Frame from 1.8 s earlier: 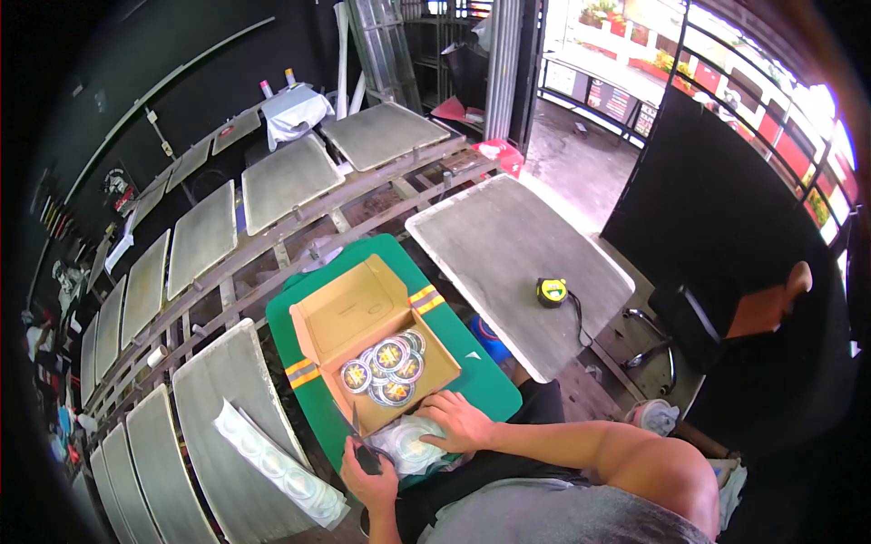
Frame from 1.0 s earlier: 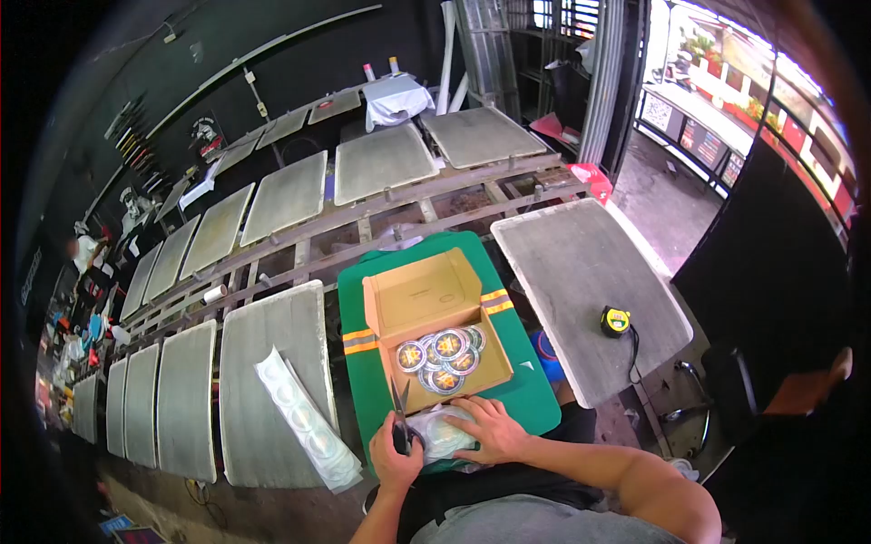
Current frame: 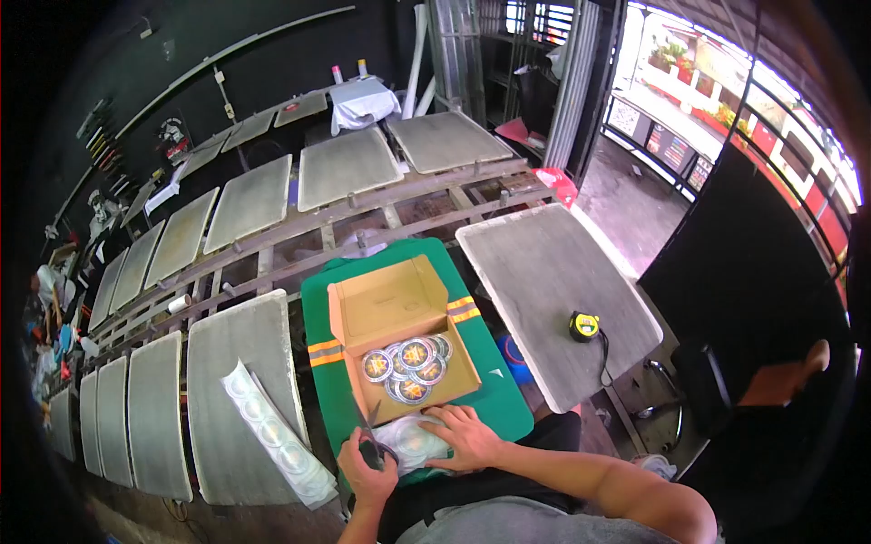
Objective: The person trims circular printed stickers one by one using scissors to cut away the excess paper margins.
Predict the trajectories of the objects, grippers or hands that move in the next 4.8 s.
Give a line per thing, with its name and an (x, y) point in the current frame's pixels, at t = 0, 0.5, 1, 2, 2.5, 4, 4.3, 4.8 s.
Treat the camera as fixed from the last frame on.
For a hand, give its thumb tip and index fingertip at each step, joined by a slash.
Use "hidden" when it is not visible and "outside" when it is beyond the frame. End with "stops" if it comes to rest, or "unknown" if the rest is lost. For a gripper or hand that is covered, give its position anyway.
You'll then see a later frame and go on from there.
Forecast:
black-handled scissors: (367, 434) (370, 432) (371, 431) (369, 439) (350, 438) (368, 426) (375, 450) (363, 463)
round school-logo sticker with square margin: hidden hidden hidden (418, 435) (438, 423) (417, 433) (419, 447) (390, 467)
left hand: (386, 454)/(359, 431) (380, 454)/(360, 431) (381, 455)/(365, 432) (380, 456)/(359, 434) (369, 450)/(339, 433) (399, 445)/(375, 421) (399, 461)/(376, 435) (385, 468)/(361, 444)
right hand: (430, 463)/(423, 423) (429, 463)/(423, 426) (428, 462)/(424, 425) (437, 445)/(437, 433) (456, 414)/(454, 404) (428, 425)/(422, 414) (425, 439)/(408, 423) (404, 455)/(386, 418)

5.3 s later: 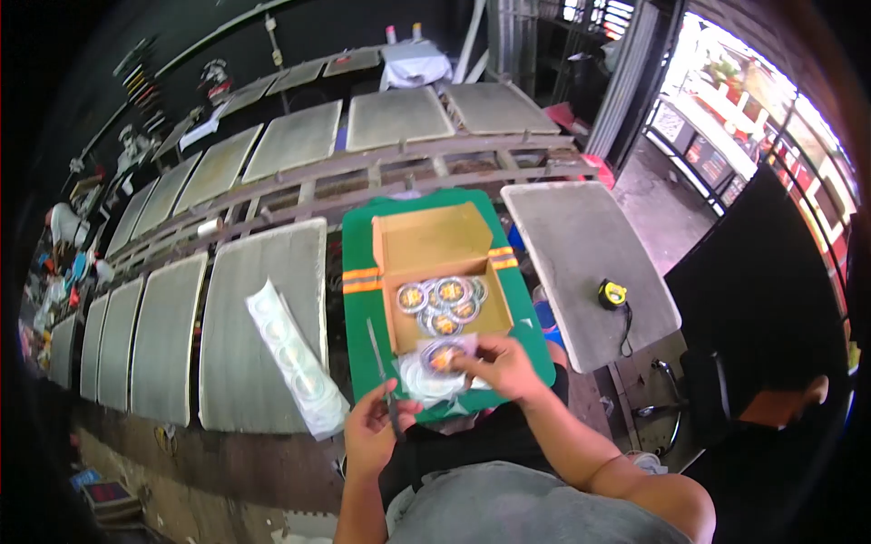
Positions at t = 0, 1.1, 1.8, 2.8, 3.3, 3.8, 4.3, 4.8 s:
black-handled scissors: (386, 388) (462, 400) (479, 395) stops
round school-logo sticker with square margin: (445, 358) (482, 331) (508, 330) (507, 331) (511, 329) (507, 338) stops
left hand: (409, 417)/(390, 382) (480, 431)/(452, 365) (492, 426)/(471, 363) (485, 429)/(473, 370) stops
right hand: (456, 365)/(453, 358) (475, 341)/(473, 319) (499, 341)/(499, 326) (500, 341)/(499, 326) (505, 339)/(502, 322) (501, 347)/(498, 333) (497, 352)/(495, 340) (503, 350)/(499, 336)

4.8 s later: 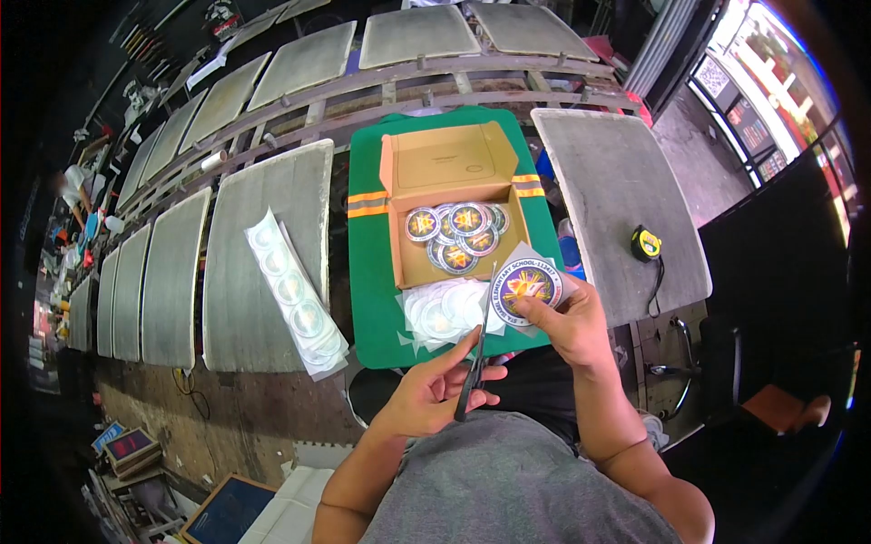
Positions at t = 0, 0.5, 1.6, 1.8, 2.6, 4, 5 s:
black-handled scissors: (478, 355) (472, 365) (463, 347) (467, 352) (469, 340) (485, 346) (496, 336)
round school-logo sticker with square margin: (527, 290) (527, 288) (469, 407) (482, 379) (501, 358) (531, 290) (531, 294)
left hand: (483, 400)/(479, 327) (471, 398)/(476, 336) (459, 389)/(459, 332) (459, 394)/(466, 349) (464, 383)/(466, 334) (480, 382)/(483, 336) (500, 376)/(497, 332)
right hand: (518, 303)/(515, 284) (519, 306)/(518, 293) (472, 417)/(463, 409) (479, 389)/(471, 379) (488, 373)/(487, 355) (534, 283)/(527, 284) (533, 295)/(526, 293)

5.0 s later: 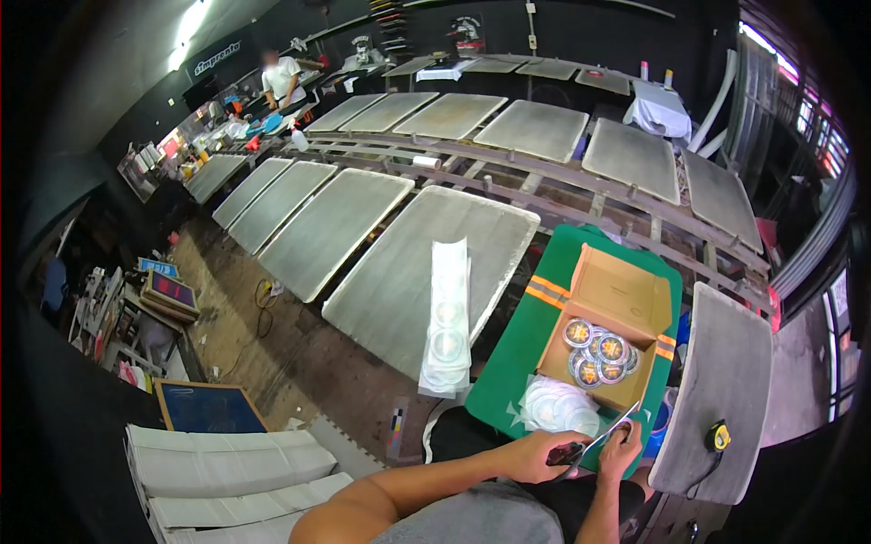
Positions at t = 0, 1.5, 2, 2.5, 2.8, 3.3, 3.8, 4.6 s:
black-handled scissors: (591, 445) (563, 451) (541, 451) (510, 434) (495, 407) (505, 362) (509, 365) (513, 368)
left hand: (574, 474)/(592, 443) (568, 465)/(591, 429) (528, 479)/(555, 444) (514, 463)/(524, 417) (505, 431)/(506, 402) (512, 384)/(510, 364) (518, 384)/(511, 366) (523, 386)/(515, 366)

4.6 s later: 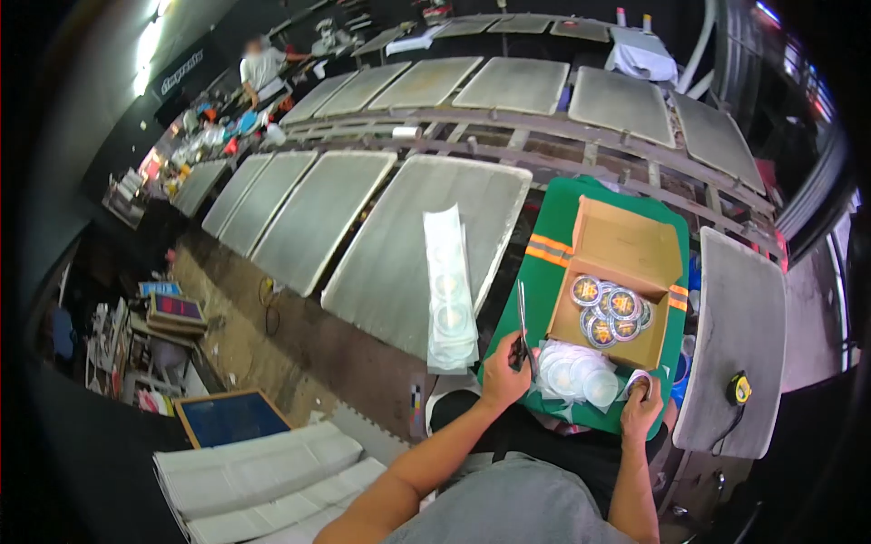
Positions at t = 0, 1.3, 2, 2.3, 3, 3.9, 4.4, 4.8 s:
right hand: (647, 386)/(641, 383) (638, 375)/(634, 380) (639, 378)/(633, 386) (640, 376)/(633, 385) (643, 375)/(636, 381) (639, 383)/(637, 374) (638, 378)/(642, 365) (638, 377)/(643, 365)

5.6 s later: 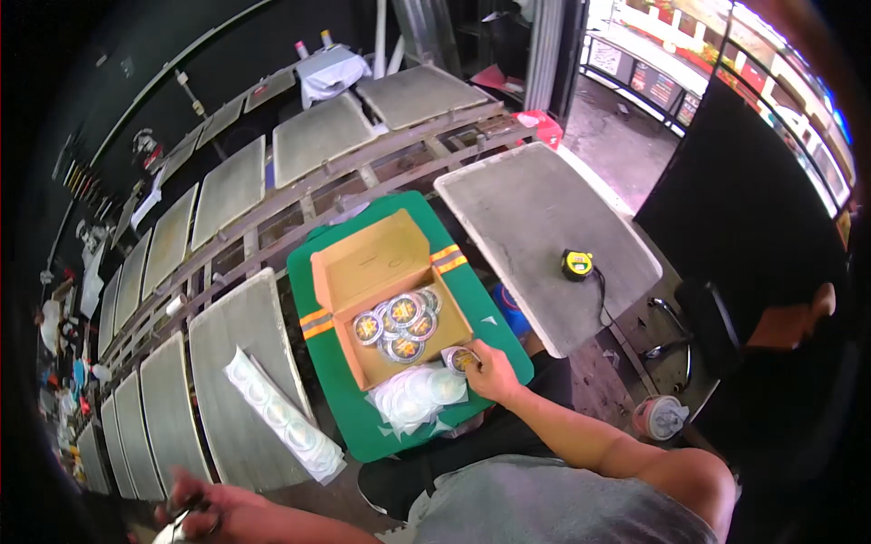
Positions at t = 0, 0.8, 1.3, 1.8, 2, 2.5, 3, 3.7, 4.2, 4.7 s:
black-handled scissors: (181, 522) (325, 411) (327, 406) (334, 404) (245, 432) (202, 527) outside (224, 527) (227, 512) (421, 427)
round school-logo sticker with square margin: (461, 359) (462, 361) (460, 358) (458, 361) (462, 360) (461, 363) (462, 360) (463, 357) (467, 352) (473, 344)
left hand: outside/(159, 525) (348, 410)/(338, 399) (344, 409)/(330, 397) (350, 403)/(336, 395) (272, 421)/(249, 419) (223, 517)/(189, 499) outside (247, 505)/(240, 494) (240, 496)/(216, 491) (436, 442)/(412, 409)

